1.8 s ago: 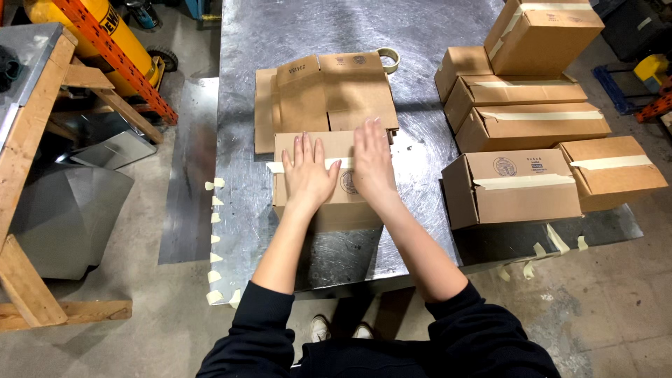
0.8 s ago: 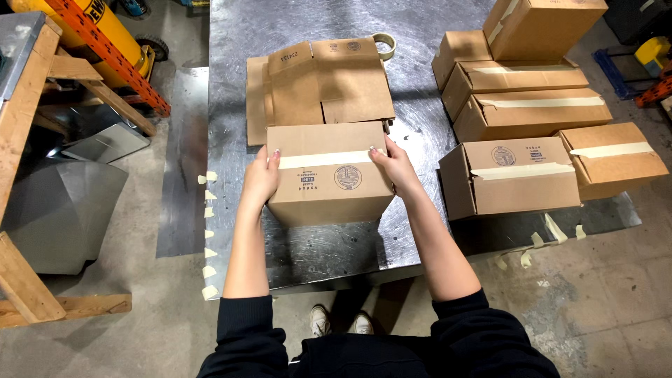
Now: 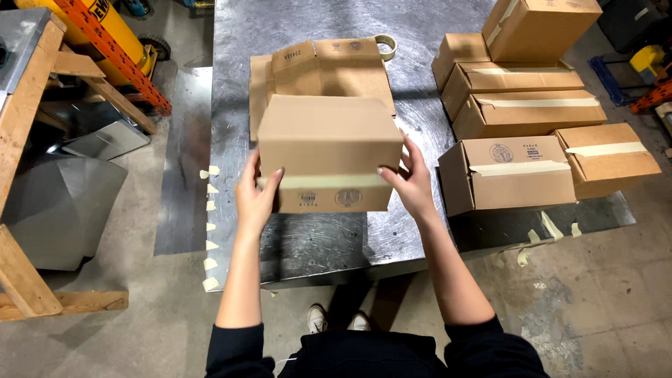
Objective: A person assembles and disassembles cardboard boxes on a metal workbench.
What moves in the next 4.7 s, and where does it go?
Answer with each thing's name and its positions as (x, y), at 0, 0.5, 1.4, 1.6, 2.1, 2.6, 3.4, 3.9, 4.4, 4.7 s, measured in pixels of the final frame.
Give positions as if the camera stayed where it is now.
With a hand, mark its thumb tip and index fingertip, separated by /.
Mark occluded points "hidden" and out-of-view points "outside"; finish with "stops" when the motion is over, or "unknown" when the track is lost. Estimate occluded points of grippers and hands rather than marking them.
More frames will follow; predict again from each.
pale brown cardboard box: (330, 154) (332, 176) (328, 182) (329, 180) (328, 180) (331, 202) (335, 205) (331, 208) stops
left hand: (280, 170)/(259, 146) (274, 204)/(270, 185) (286, 164)/(266, 162) (292, 167)/(277, 166) (270, 220)/(265, 197) (295, 245)/(295, 235) (325, 162)/(327, 144) (345, 205)/(345, 191) (346, 208)/(343, 196) (343, 208)/(340, 195)
right hand: (379, 173)/(403, 135) (386, 176)/(396, 151) (368, 154)/(387, 154) (364, 163)/(374, 161) (376, 207)/(392, 167) (380, 224)/(375, 203) (370, 220)/(392, 190) (367, 215)/(362, 198) (487, 249)/(482, 242) (545, 250)/(551, 246)

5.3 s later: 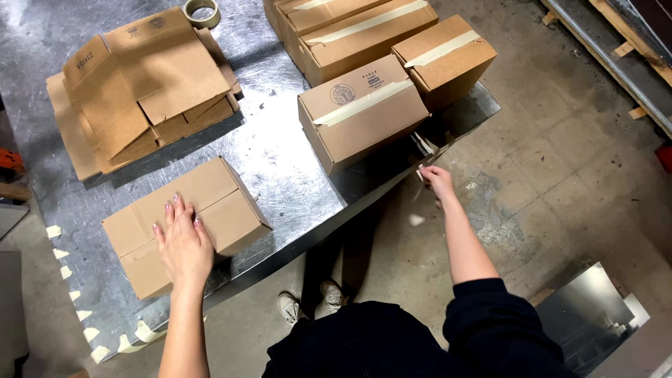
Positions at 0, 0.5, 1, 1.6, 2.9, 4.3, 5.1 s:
pale brown cardboard box: (186, 227) (187, 228) (185, 231) (185, 231) (193, 226) (204, 220) (190, 211)
strip of masking tape: (420, 184) (378, 182) (206, 207) (195, 209) (203, 210) (211, 212) (196, 207)
left hand: (199, 220)/(191, 207) (202, 225)/(192, 210) (164, 225)/(161, 213) (144, 239)/(137, 248) (176, 221)/(144, 214) (131, 243)/(130, 234) (105, 244)/(101, 227)
right hand: (418, 168)/(420, 170) (372, 185)/(372, 181) (178, 227)/(174, 220) (200, 212)/(200, 204) (190, 218)/(185, 188) (239, 182)/(242, 180) (236, 168)/(230, 160)

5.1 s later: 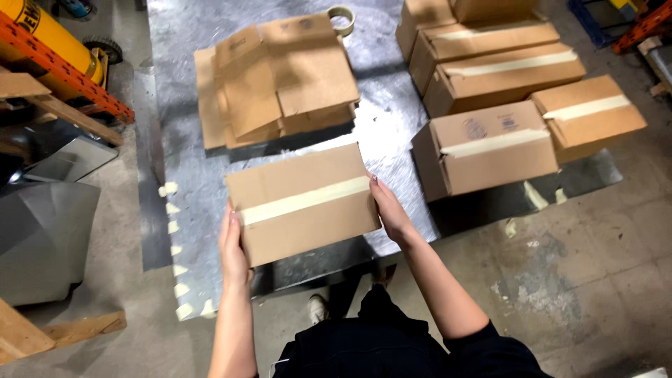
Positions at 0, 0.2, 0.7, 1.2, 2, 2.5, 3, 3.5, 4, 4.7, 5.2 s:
pale brown cardboard box: (302, 204) (323, 152) (527, 13) (529, 28) (542, 23) stops
golden brown cardboard box: (284, 73) (284, 73) (284, 73) (284, 73) (284, 73) (284, 73) (284, 73) (284, 73) (282, 79) (270, 66) (306, 122)
strip of masking tape: (303, 201) (325, 151) outside outside outside outside stops
left hand: (234, 216)/(229, 199) (266, 167)/(247, 154) outside outside (522, 20)/(517, 1) (459, 42)/(457, 28) (324, 70)/(325, 60) (208, 108)/(199, 100) (239, 104)/(221, 100) (229, 88)/(214, 90) (246, 136)/(236, 121)
right hand: (368, 178)/(357, 168) (400, 149)/(402, 125) outside outside (625, 10)/outside (596, 51)/(633, 26) (464, 72)/(494, 46) (340, 78)/(356, 51) (338, 78)/(362, 64) (322, 74)/(338, 54) (348, 156)/(367, 122)

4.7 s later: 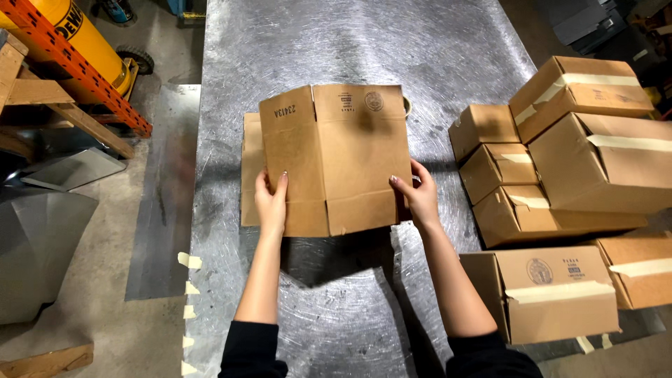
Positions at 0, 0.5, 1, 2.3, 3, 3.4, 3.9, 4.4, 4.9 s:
golden brown cardboard box: (336, 160) (368, 231) (363, 291) (372, 328) (358, 314) (362, 311) (362, 312) (364, 315) (370, 317)
strip of masking tape: hidden hidden hidden hidden hidden outside outside outside (411, 345)
left hand: (288, 173)/(268, 167) (300, 234)/(289, 211) (301, 289)/(299, 259) (364, 297)/(362, 270) (371, 330)/(362, 298) outside outside outside (398, 350)/(385, 339)
right hand: (389, 179)/(407, 158) (405, 275)/(431, 241) (395, 341)/(419, 304) (407, 325)/(443, 285) (382, 310)/(379, 291) (390, 311)/(385, 294) (392, 312)/(388, 295) (389, 313)/(387, 296) (374, 324)/(396, 289)

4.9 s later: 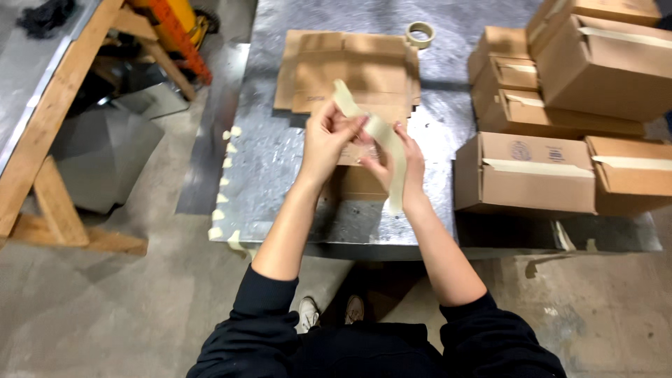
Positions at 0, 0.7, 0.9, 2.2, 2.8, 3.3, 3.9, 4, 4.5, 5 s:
strip of masking tape: (380, 134) (350, 123) (351, 123) (366, 128) (355, 131) (352, 132) (359, 128) stops
left hand: (366, 119)/(357, 110) (324, 119)/(314, 115) (327, 123)/(314, 111) (354, 134)/(329, 112) (337, 128)/(309, 98) (318, 112)/(304, 99) (334, 120)/(312, 105) (332, 118)/(312, 105) (325, 120)/(311, 107) (325, 118)/(312, 105)
right hand: (362, 158)/(383, 133) (384, 117)/(386, 121) (384, 118)/(398, 118) (385, 136)/(426, 92) (361, 126)/(387, 97) (374, 132)/(409, 105) (397, 117)/(406, 106) (399, 116)/(404, 107) (392, 118)/(398, 107) (398, 112)/(397, 113)

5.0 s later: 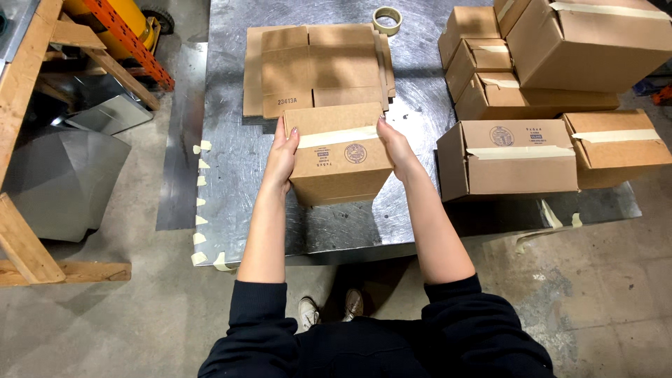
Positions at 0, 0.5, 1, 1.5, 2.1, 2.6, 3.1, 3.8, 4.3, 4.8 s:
golden brown cardboard box: (337, 152) (337, 154) (336, 155) (337, 155) (338, 155) (334, 153) (322, 164) (321, 168) (327, 152) (328, 171)
strip of masking tape: (336, 136) (335, 137) (334, 136) (336, 136) (337, 137) (334, 142) (323, 179) (324, 220) hidden hidden
left hand: (300, 129)/(283, 114) (304, 129)/(286, 117) (302, 131)/(279, 123) (298, 137)/(283, 148) (282, 142)/(287, 160) (270, 145)/(289, 169) (269, 178)/(272, 174) (263, 180)/(275, 192) (295, 176)/(280, 174) (298, 225)/(277, 187)
right hand: (376, 114)/(374, 113) (371, 120)/(376, 123) (367, 123)/(394, 116) (374, 125)/(384, 137) (386, 133)/(382, 152) (406, 132)/(377, 145) (377, 168)/(371, 165) (364, 175)/(371, 187) (349, 190)/(363, 172) (350, 225)/(362, 187)

